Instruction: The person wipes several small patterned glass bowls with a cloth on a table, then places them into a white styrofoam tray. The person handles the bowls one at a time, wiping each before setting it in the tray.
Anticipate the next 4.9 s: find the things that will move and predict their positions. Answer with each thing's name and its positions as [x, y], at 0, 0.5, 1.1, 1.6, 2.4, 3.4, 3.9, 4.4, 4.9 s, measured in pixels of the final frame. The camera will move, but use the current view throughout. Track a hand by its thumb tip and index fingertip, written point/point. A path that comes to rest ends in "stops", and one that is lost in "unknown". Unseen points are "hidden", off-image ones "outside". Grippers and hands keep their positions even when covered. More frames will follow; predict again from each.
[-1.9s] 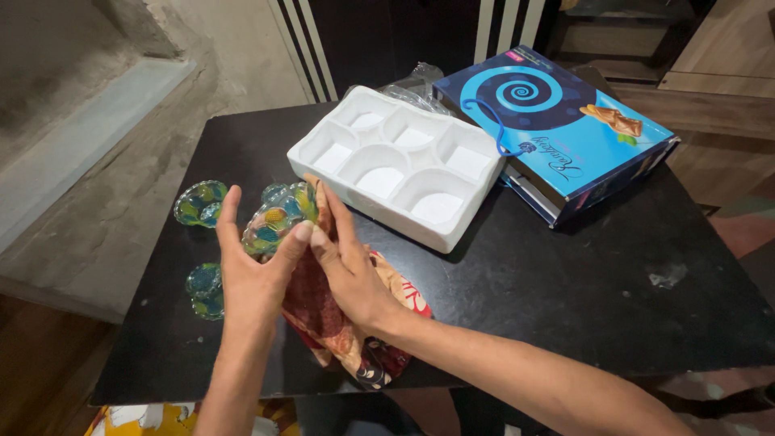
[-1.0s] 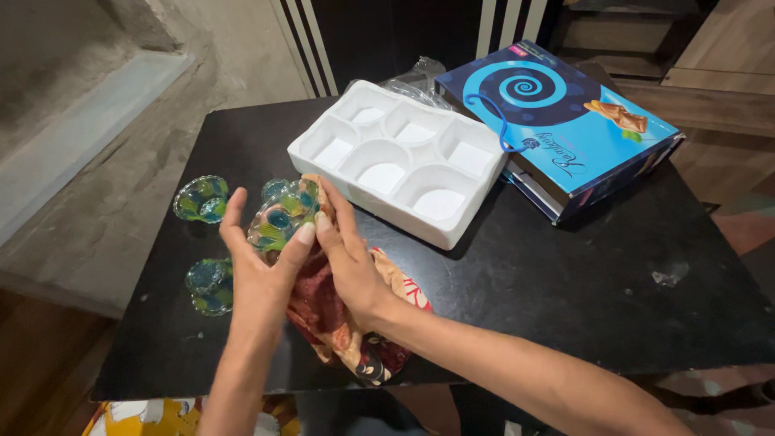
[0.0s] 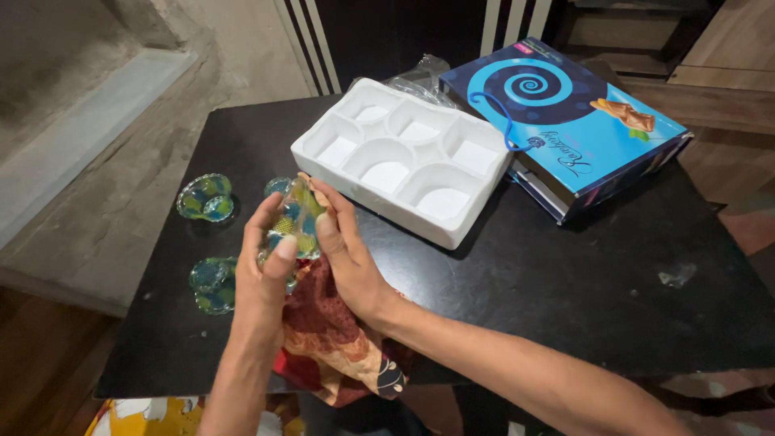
green and blue patterned glass bowl: [293, 224] [287, 222] [290, 220] [294, 225] [298, 216] [300, 232] [286, 228] [283, 215] [274, 212]
red and tan patterned cloth: [333, 327] [333, 325] [337, 324] [338, 316] [344, 308] [351, 322] [346, 327] [338, 325] [341, 318]
left hand: [291, 240]/[277, 195] [291, 233]/[271, 196] [294, 218]/[270, 189] [304, 239]/[254, 187] [314, 236]/[261, 182] [330, 264]/[284, 197] [290, 221]/[238, 199] [320, 234]/[237, 183] [319, 243]/[208, 177]
right hand: [325, 221]/[312, 182] [310, 224]/[318, 177] [298, 250]/[313, 186] [339, 194]/[292, 187] [332, 192]/[293, 196] [322, 192]/[285, 199] [306, 232]/[305, 183] [325, 197]/[295, 202] [327, 205]/[306, 225]

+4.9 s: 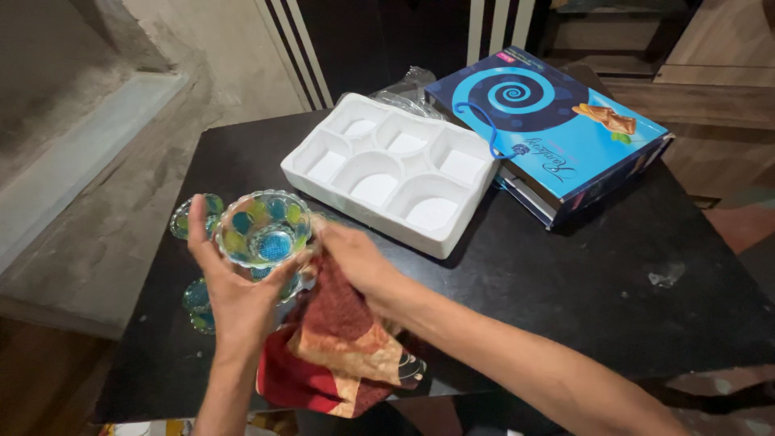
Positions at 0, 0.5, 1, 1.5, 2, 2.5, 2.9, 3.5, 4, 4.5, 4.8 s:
green and blue patterned glass bowl: [264, 231] [256, 243] [262, 250] [262, 258] [259, 259] [255, 244] [264, 247] [246, 247] [258, 247] [260, 249] [258, 258]
red and tan patterned cloth: [335, 333] [363, 306] [367, 308] [377, 298] [368, 316] [362, 321] [360, 330] [371, 338] [360, 336] [374, 331] [365, 336]
left hand: [309, 260]/[198, 201] [293, 281]/[227, 203] [234, 263]/[244, 207] [217, 235]/[263, 237] [208, 237]/[256, 233] [204, 229]/[247, 223] [218, 229]/[255, 226] [195, 227]/[240, 219] [216, 224]/[256, 223] [221, 227]/[252, 224] [219, 232]/[252, 224]
right hand: [318, 222]/[298, 242] [280, 255]/[255, 234] [278, 264]/[259, 246] [285, 346]/[269, 277] [269, 327]/[256, 269] [261, 331]/[245, 253] [277, 337]/[268, 264] [254, 350]/[242, 272] [280, 353]/[262, 268] [272, 364]/[249, 280] [291, 351]/[253, 291]

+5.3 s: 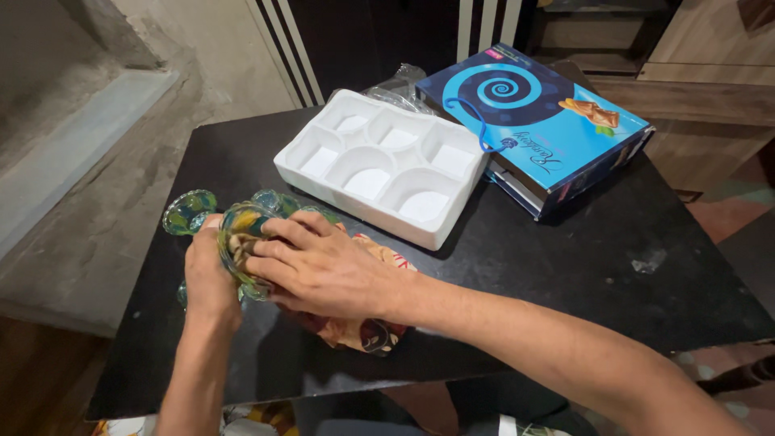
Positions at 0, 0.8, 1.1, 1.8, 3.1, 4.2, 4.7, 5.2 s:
green and blue patterned glass bowl: [249, 245] [250, 244] [247, 247] [244, 244] [255, 256] [270, 243] [256, 282] [217, 341]
red and tan patterned cloth: [354, 317] [354, 322] [353, 319] [341, 318] [352, 314] [341, 321] [340, 325] [329, 331]
left hand: [212, 224]/[239, 223] [207, 229]/[238, 226] [197, 237]/[232, 229] [202, 233]/[238, 226] [218, 243]/[247, 244] [235, 234]/[251, 230] [269, 298]/[237, 264] [235, 347]/[178, 325]
right hand: [274, 301]/[251, 268] [269, 301]/[250, 270] [264, 306]/[236, 271] [266, 335]/[238, 264] [307, 274]/[266, 269] [283, 286]/[268, 250] [294, 303]/[261, 274] [301, 288]/[274, 272]

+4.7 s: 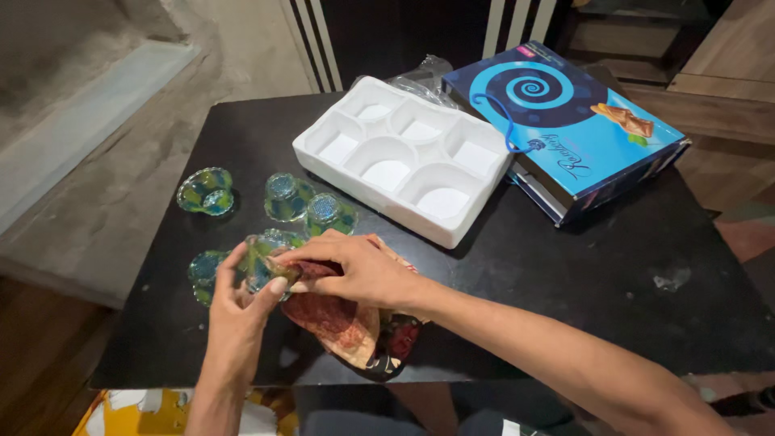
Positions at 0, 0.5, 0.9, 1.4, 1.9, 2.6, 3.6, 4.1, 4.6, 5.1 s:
green and blue patterned glass bowl: [266, 266] [228, 321] [228, 320] [231, 312] [223, 287] [242, 312] [250, 320] stops
red and tan patterned cloth: [351, 317] [338, 321] [348, 304] [336, 328] [330, 324] [331, 322] [330, 319] [320, 292] [328, 301] [327, 286]
left hand: [279, 284]/[248, 247] [241, 330]/[186, 304] [243, 328]/[183, 306] [240, 328]/[192, 294] [236, 303]/[185, 276] [250, 331]/[213, 293] [245, 311]/[202, 278] [226, 215]/[191, 181] [227, 218]/[209, 193] [224, 210]/[216, 194]
right hand: [306, 291]/[275, 259] [313, 277]/[286, 258] [271, 331]/[256, 297] [254, 311]/[252, 289] [257, 272]/[256, 262] [267, 276]/[265, 264] [267, 270]/[247, 254] [263, 214]/[249, 196] [276, 260]/[304, 249] [276, 226]/[265, 215]

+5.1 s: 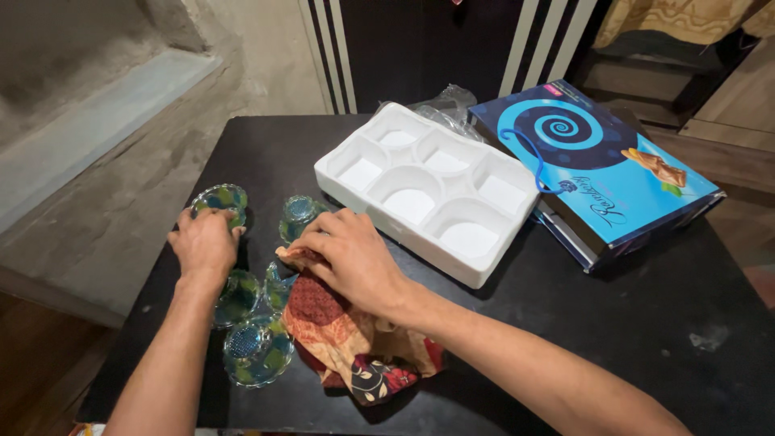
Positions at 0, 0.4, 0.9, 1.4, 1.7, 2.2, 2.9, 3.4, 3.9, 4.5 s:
green and blue patterned glass bowl: [220, 207] [220, 206] [292, 250] [301, 286] [293, 258] [291, 259] [285, 264] [288, 267] [288, 244] [296, 267]
red and tan patterned cloth: [354, 333] [356, 325] [364, 300] [382, 342] [372, 344] [383, 364] [380, 361] [377, 360] [380, 367] [382, 353]
left hand: [239, 231]/[232, 214] [212, 227]/[216, 208] [243, 280]/[289, 244] [302, 290]/[301, 277] [265, 249]/[284, 234] [249, 230]/[297, 250] [246, 241]/[276, 235] [253, 223]/[288, 262] [232, 222]/[290, 233] [259, 228]/[303, 265]
right hand: [303, 263]/[292, 250] [314, 247]/[304, 232] [336, 204]/[331, 184] [330, 301]/[314, 266] [309, 288]/[311, 260] [305, 350]/[288, 275] [298, 311]/[282, 275] [317, 327]/[291, 290] [329, 336]/[297, 282] [345, 306]/[303, 282]

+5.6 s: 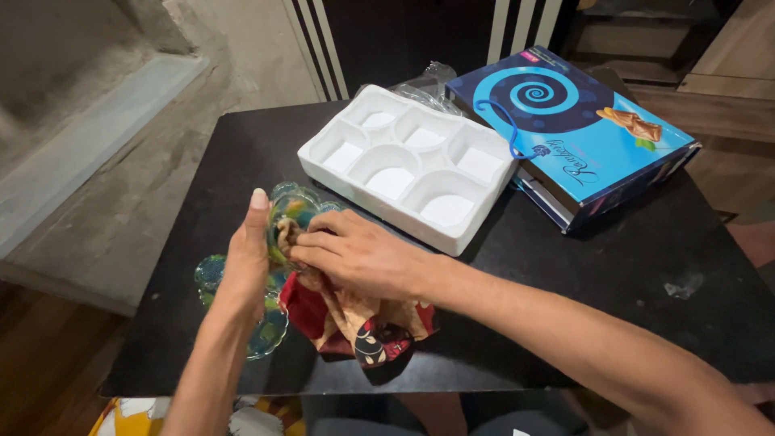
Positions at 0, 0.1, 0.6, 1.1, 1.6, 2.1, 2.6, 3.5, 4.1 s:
green and blue patterned glass bowl: [289, 230] [287, 226] [295, 228] [295, 221] [289, 234] [293, 237] [296, 232] [301, 220] [293, 234]
left hand: [252, 194]/[297, 214] [246, 195]/[286, 201] [257, 198]/[291, 207] [251, 197]/[288, 194] [260, 202]/[292, 217] [267, 203]/[299, 218] [264, 198]/[293, 211] [262, 188]/[293, 203] [269, 188]/[307, 209]
right hand: [326, 271]/[291, 247] [325, 283]/[291, 245] [287, 319]/[295, 241] [313, 286]/[284, 238] [321, 295]/[286, 259] [324, 278]/[292, 255] [305, 287]/[289, 255] [308, 281]/[291, 233] [313, 283]/[288, 257]

